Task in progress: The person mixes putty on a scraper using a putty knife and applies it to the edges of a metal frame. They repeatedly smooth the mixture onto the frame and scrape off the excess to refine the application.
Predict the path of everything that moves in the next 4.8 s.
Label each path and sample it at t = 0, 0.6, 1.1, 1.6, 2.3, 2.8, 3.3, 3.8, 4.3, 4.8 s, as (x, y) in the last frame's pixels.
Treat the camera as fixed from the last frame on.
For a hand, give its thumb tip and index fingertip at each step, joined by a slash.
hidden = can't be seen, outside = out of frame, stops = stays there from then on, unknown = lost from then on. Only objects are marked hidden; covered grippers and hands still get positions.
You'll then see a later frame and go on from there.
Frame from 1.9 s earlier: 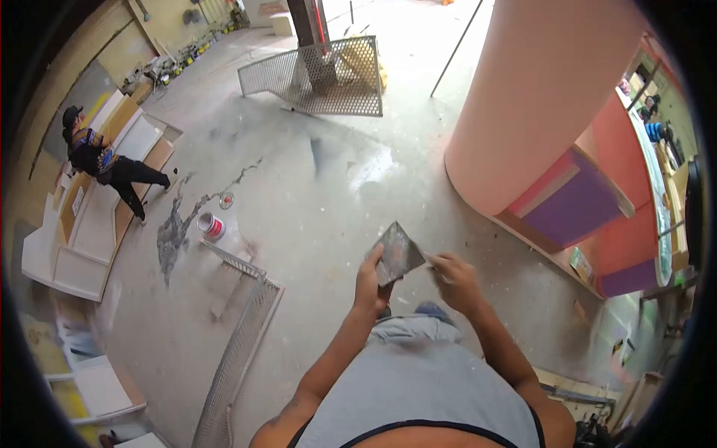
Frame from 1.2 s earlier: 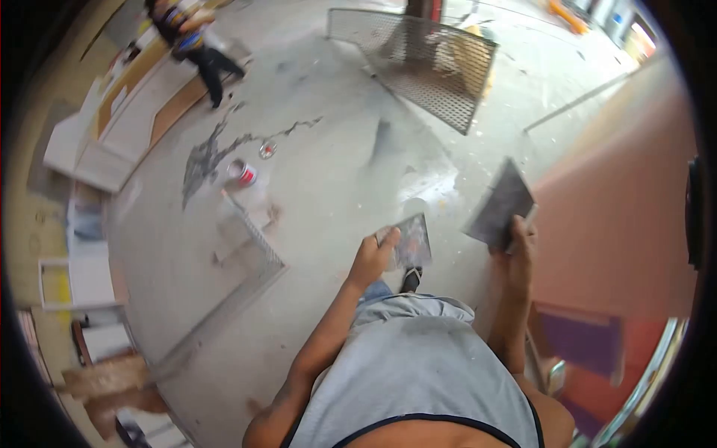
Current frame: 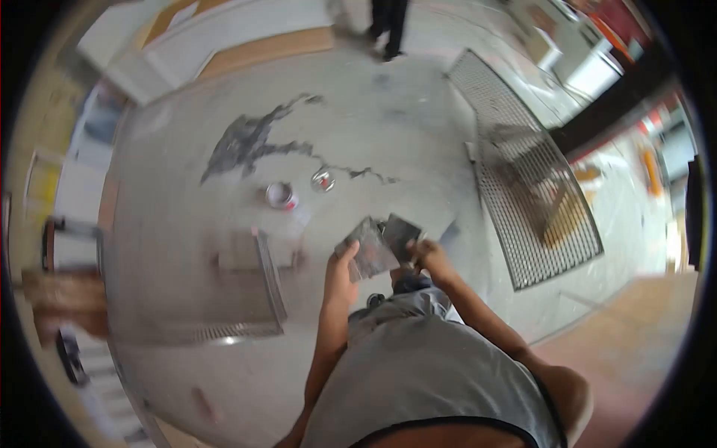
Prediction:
putty-stained metal scraper: (369, 250) (258, 161) (258, 184) (323, 215) (325, 214) (301, 212) (275, 204) (264, 196) (289, 203) (302, 205)
dark wide putty knife: (400, 237) (295, 155) (227, 115) (268, 173) (271, 189) (274, 187) (274, 179) (269, 184) (275, 182) (289, 192)
left hand: (355, 240)/(362, 237) (246, 167)/(255, 164) (254, 183)/(260, 192) (314, 224)/(320, 223) (321, 217)/(325, 216) (293, 215)/(299, 214) (269, 207)/(273, 207) (257, 199)/(260, 196) (281, 210)/(286, 207) (298, 216)/(300, 208)
right hand: (410, 246)/(409, 242) (293, 156)/(303, 152) (232, 106)/(238, 109) (270, 171)/(273, 170) (273, 191)/(276, 189) (279, 185)/(278, 185) (278, 179)/(271, 179) (281, 182)/(266, 186) (277, 180)/(276, 180) (285, 190)/(291, 190)

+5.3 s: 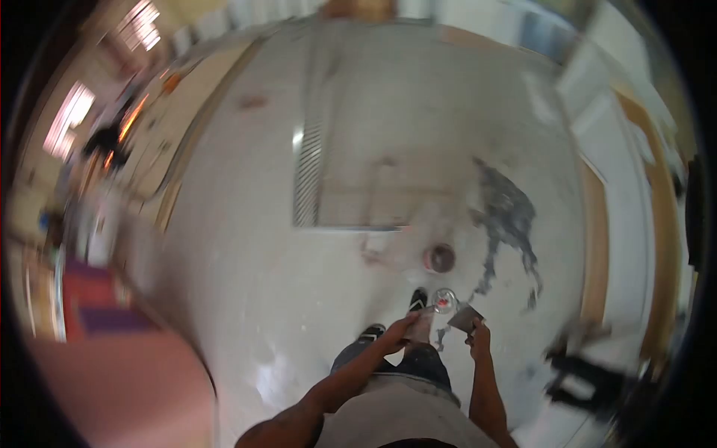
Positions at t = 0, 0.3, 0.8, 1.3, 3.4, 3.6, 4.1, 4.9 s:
putty-stained metal scraper: (420, 326) (391, 352) (452, 439) outside (593, 410) (605, 400) (616, 377) (607, 410)
dark wide putty knife: (465, 318) (441, 409) outside outside (595, 411) (606, 403) (618, 372) hidden
perforated metal frame: (608, 338) (608, 338) (608, 338) (608, 338) (608, 338) (608, 338) (608, 338) (634, 321)
left hand: (414, 313)/(424, 319) (390, 342)/(396, 352) (466, 431)/(461, 436) (440, 446)/outside (602, 403)/(595, 406) (610, 397)/(606, 397) (621, 370)/(616, 373) (612, 404)/(605, 407)
right hand: (476, 317)/(474, 322) (445, 413)/(438, 414) outside outside (526, 447)/outside (586, 435)/(584, 434) (630, 382)/(628, 382) (650, 321)/(647, 321)

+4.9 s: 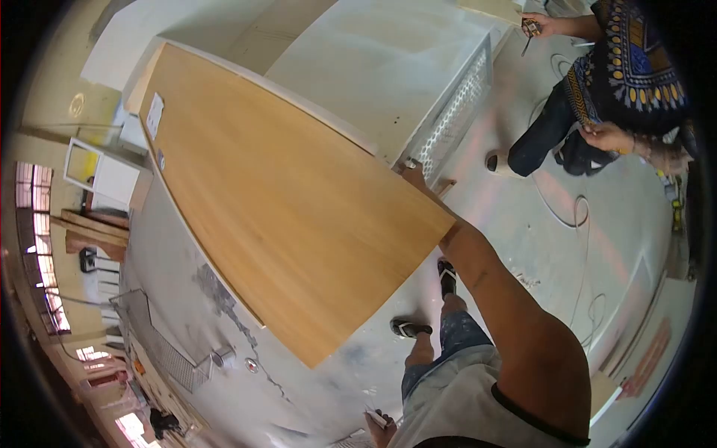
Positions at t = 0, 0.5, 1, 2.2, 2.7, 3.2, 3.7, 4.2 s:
putty-stained metal scraper: (376, 419) (390, 428) (392, 427) (361, 430) (389, 436) outside outside outside
dark wide putty knife: hidden hidden (382, 412) (348, 420) (374, 431) outside outside outside
perforated metal frame: (443, 137) (446, 134) (459, 133) (450, 168) (423, 200) (348, 308) (309, 361) (276, 372)
left hand: (363, 417)/(373, 412) (377, 426)/(385, 421) (383, 426)/(388, 423) (350, 435)/(354, 429) (381, 442)/(383, 436) outside outside outside
right hand: (398, 162)/(401, 164) (392, 179)/(397, 175) (408, 286)/(406, 279) (436, 202)/(437, 192) (413, 248)/(414, 238) (334, 363)/(337, 354) (285, 408)/(288, 403) (252, 414)/(253, 410)

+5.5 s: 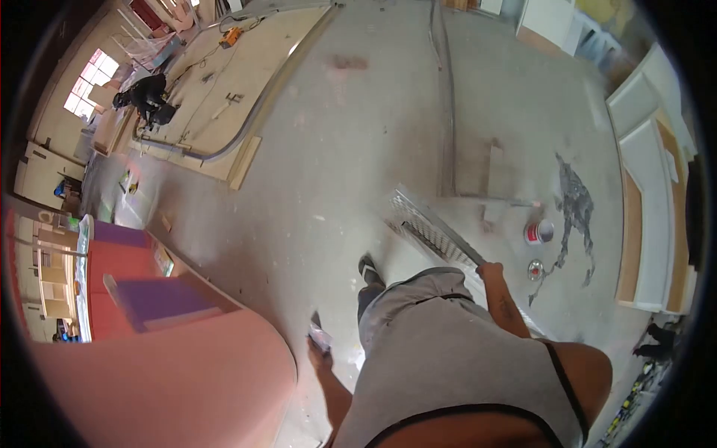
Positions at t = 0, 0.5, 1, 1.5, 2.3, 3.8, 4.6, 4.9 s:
putty-stained metal scraper: (320, 339) (251, 154) (279, 88) (327, 11) (359, 4) (364, 12) (364, 18) (353, 37)
dark wide putty knife: (315, 321) (258, 138) (290, 81) (339, 10) (370, 8) (375, 16) (377, 23) (338, 61)
perforated metal frame: (457, 255) (417, 196) (401, 148) (418, 130) (435, 110) (443, 116) (452, 134) (452, 134)
left hand: (306, 338)/(314, 331) (242, 144)/(252, 147) (275, 78)/(282, 84) (330, 3)/(335, 10) outside/(366, 8) (368, 8)/(368, 14) (377, 14)/(374, 21) (368, 30)/(366, 40)
right hand: (479, 272)/(481, 272) (429, 189)/(432, 194) (403, 120)/(404, 128) (417, 87)/(418, 91) (431, 69)/(438, 75) (453, 77)/(451, 82) (366, 26)/(369, 28) (329, 60)/(335, 66)

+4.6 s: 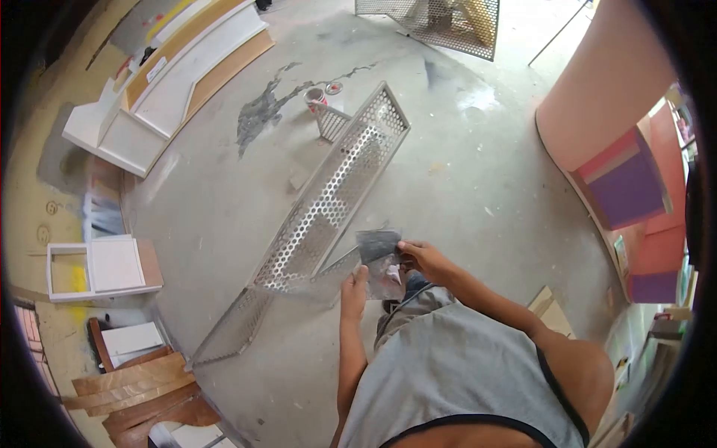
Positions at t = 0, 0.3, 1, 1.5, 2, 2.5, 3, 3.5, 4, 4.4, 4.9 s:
putty-stained metal scraper: (383, 280) (426, 244) (520, 87) (501, 32) outside outside outside (333, 34) (334, 71) (328, 82) (332, 75)
dark wide putty knife: (379, 246) (471, 197) (545, 100) (532, 20) (482, 1) outside outside (323, 46) (311, 99) (309, 93) (318, 90)
left hand: (362, 267)/(370, 270) (403, 233)/(412, 231) (512, 82)/(512, 84) (498, 27)/(500, 31) outside outside outside (330, 36)/(331, 38) (334, 74)/(337, 79) (328, 85)/(328, 87) (331, 78)/(332, 81)
right hand: (402, 242)/(394, 248) (483, 195)/(475, 195) (551, 99)/(547, 100) (532, 21)/(532, 23) (481, 6)/outside outside outside (322, 44)/(324, 46) (311, 98)/(312, 98) (309, 90)/(307, 93) (321, 85)/(318, 88)

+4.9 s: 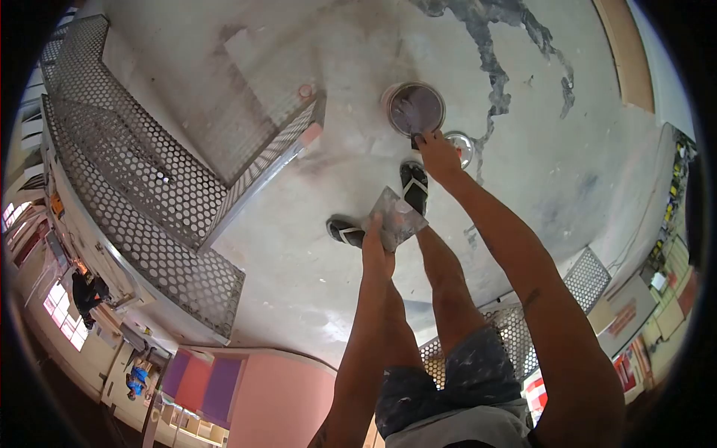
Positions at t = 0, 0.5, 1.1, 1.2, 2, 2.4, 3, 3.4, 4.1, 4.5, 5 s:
putty-stained metal scraper: (395, 220) (397, 205) (438, 258) (438, 280) (432, 278) (431, 280) (422, 270) (482, 393) hidden outside outside
dark wide putty knife: (416, 137) (460, 159) (496, 248) (504, 259) (459, 178) (453, 169) (468, 202) (533, 388) hidden hidden outside
left hand: (375, 215)/(381, 206) (372, 201)/(383, 190) (417, 238)/(442, 215) (418, 262)/(442, 239) (420, 269)/(426, 265) (418, 270)/(428, 265) (409, 264)/(416, 257) (467, 396)/(488, 374) unknown
right hand: (426, 151)/(422, 139) (467, 168)/(452, 149) (490, 279)/(485, 283) (497, 287)/(490, 294) (460, 188)/(460, 175) (452, 181)/(455, 167) (470, 207)/(468, 193) (539, 384)/(519, 411) unknown

